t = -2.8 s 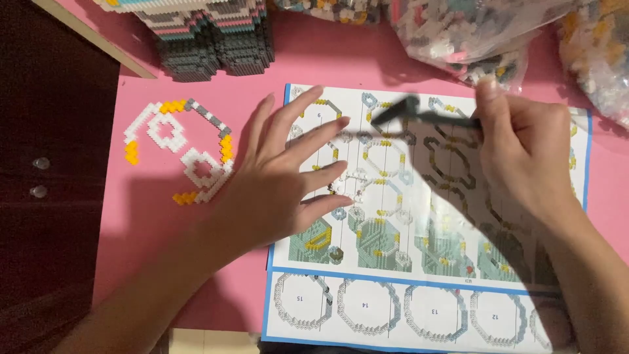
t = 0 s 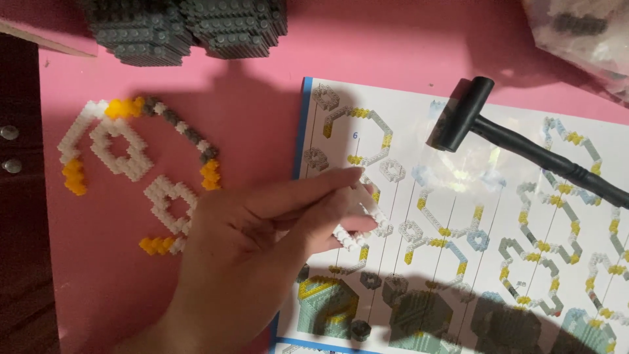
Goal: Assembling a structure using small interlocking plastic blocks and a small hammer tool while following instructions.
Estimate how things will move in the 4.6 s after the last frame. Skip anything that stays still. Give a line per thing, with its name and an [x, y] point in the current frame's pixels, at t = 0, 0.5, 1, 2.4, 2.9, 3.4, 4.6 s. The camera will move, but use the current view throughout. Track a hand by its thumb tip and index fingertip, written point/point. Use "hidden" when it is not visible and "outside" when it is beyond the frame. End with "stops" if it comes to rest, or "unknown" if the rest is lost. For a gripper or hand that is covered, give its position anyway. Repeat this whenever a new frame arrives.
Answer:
small white block frame assembly: [356, 218] [355, 232] [353, 238] [350, 243] [371, 247] [377, 273] [374, 286]
left hand: [342, 203]/[359, 172] [346, 216]/[363, 187] [348, 217]/[365, 194] [344, 220]/[370, 203] [377, 235]/[379, 215] [385, 265]/[406, 243] [385, 278]/[408, 254]

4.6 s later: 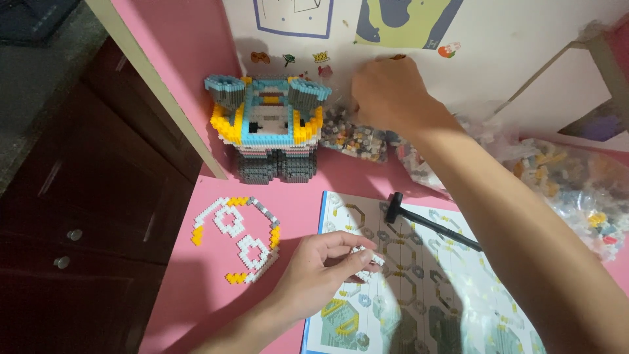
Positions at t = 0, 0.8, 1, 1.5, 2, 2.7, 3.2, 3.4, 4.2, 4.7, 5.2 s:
small white block frame assembly: [365, 265] [366, 257] [374, 258] [371, 253] [375, 261] [367, 260] [373, 267] [374, 270] [365, 271] [371, 271] [374, 267]
tiny white block: hidden [446, 254] [442, 260] [432, 261] [414, 264] [397, 263] [386, 261] [388, 261] [380, 263] [381, 258] [385, 254]
left hand: [369, 253]/[377, 249] [367, 244]/[375, 238] [370, 249]/[381, 244] [369, 243]/[379, 240] [370, 249]/[375, 250] [376, 257]/[383, 248] [376, 253]/[389, 268] [376, 257]/[391, 260] [375, 259]/[384, 265] [373, 257]/[385, 259] [372, 249]/[372, 276]
right hand: [362, 114]/[379, 110] [443, 255]/[445, 251] [443, 271]/[448, 261] [428, 277]/[429, 259] [407, 279]/[418, 262] [392, 280]/[400, 267] [385, 269]/[388, 256] [383, 268]/[391, 252] [378, 271]/[380, 254] [384, 266]/[384, 253] [390, 262]/[388, 246]

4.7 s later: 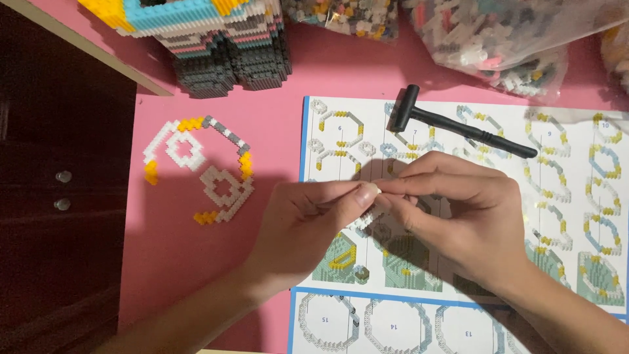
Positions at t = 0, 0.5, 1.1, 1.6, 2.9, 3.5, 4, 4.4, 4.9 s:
small white block frame assembly: [366, 208] [369, 204] [375, 208] [385, 207] [375, 207] [373, 205] [373, 205] [372, 206] [377, 210]
left hand: [366, 192]/[386, 190] [364, 182]/[367, 215] [367, 196]/[373, 180] [368, 207]/[372, 182] [363, 203]/[366, 187] [362, 203]/[365, 184] [363, 203]/[364, 183] [365, 204]/[369, 188] [369, 207]/[371, 189]
right hand: [382, 202]/[382, 185] [390, 197]/[388, 175] [394, 199]/[392, 184] [397, 195]/[390, 185] [389, 194]/[381, 181] [389, 190]/[383, 175] [390, 186]/[384, 177] [393, 185]/[385, 177] [392, 195]/[388, 183]

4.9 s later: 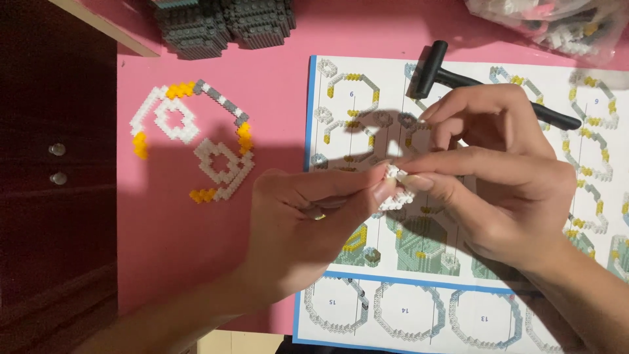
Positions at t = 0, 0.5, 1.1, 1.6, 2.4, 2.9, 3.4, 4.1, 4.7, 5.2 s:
small white block frame assembly: [394, 190] [397, 192] [395, 197] [393, 206] [395, 209] stops
tiny white block: [401, 176] [404, 180] [407, 190] [403, 199] [405, 202] [406, 201] [408, 201] [409, 198] [403, 195] [404, 193]
left hand: [385, 187]/[387, 166] [386, 191]/[393, 173] [385, 195]/[394, 180] [385, 203]/[393, 184] [386, 208]/[393, 187] [388, 209]/[395, 187] [391, 206]/[396, 188] [390, 203]/[398, 184] stops
right hand: [412, 173]/[407, 158] [414, 180]/[409, 162] [418, 193]/[410, 179] [413, 200]/[407, 193] [413, 203]/[409, 198] [414, 202]/[409, 196] [415, 202]/[410, 197] [416, 199]/[412, 195] [410, 197]/[404, 193] [411, 194]/[407, 192]

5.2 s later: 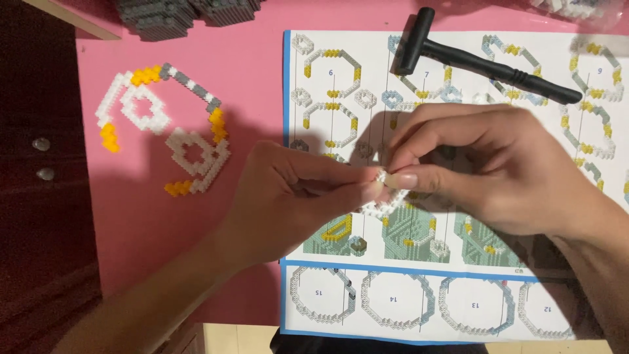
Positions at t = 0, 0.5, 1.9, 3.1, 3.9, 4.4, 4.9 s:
small black hammer: [487, 68] [495, 70] [485, 148] [451, 106] [359, 134] stops
small white block frame assembly: [382, 197] [378, 167] [375, 183] [393, 250] [347, 170] [264, 84] [266, 77]
left hand: [371, 188]/[378, 169] [379, 166]/[372, 160] [372, 204]/[354, 182] [413, 267]/[416, 254] [354, 167]/[356, 159] [260, 69]/[266, 114] [261, 59]/[265, 110]
right hand: [395, 181]/[392, 178] [484, 109]/[490, 46] [523, 60]/[574, 127] [465, 106]/[475, 87] outside outside outside

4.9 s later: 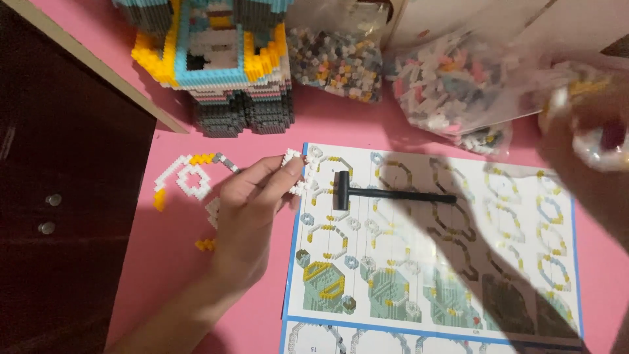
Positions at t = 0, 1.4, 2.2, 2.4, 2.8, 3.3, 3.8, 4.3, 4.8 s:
small white block frame assembly: [298, 172] [383, 252] [378, 243] [372, 250] [371, 258] [374, 264] [371, 255] [371, 248] [373, 250]
short white block: [559, 99] hidden [394, 232] [393, 244] [391, 249] [392, 256] [393, 248] [408, 241] [400, 249]
left hand: [296, 162]/[294, 191] [387, 250]/[379, 263] [377, 229]/[386, 240] [386, 245]/[386, 240] [387, 256]/[391, 253] [391, 263]/[392, 264] [385, 255]/[390, 249] [374, 240]/[376, 243] [373, 241]/[385, 240]
right hand: [553, 131]/[550, 137] [407, 297]/[408, 279] [404, 238]/[397, 242] [399, 250]/[389, 247] [402, 255]/[392, 249] [395, 265]/[396, 260] [400, 264]/[391, 250] [418, 246]/[407, 241] [407, 252]/[391, 257]

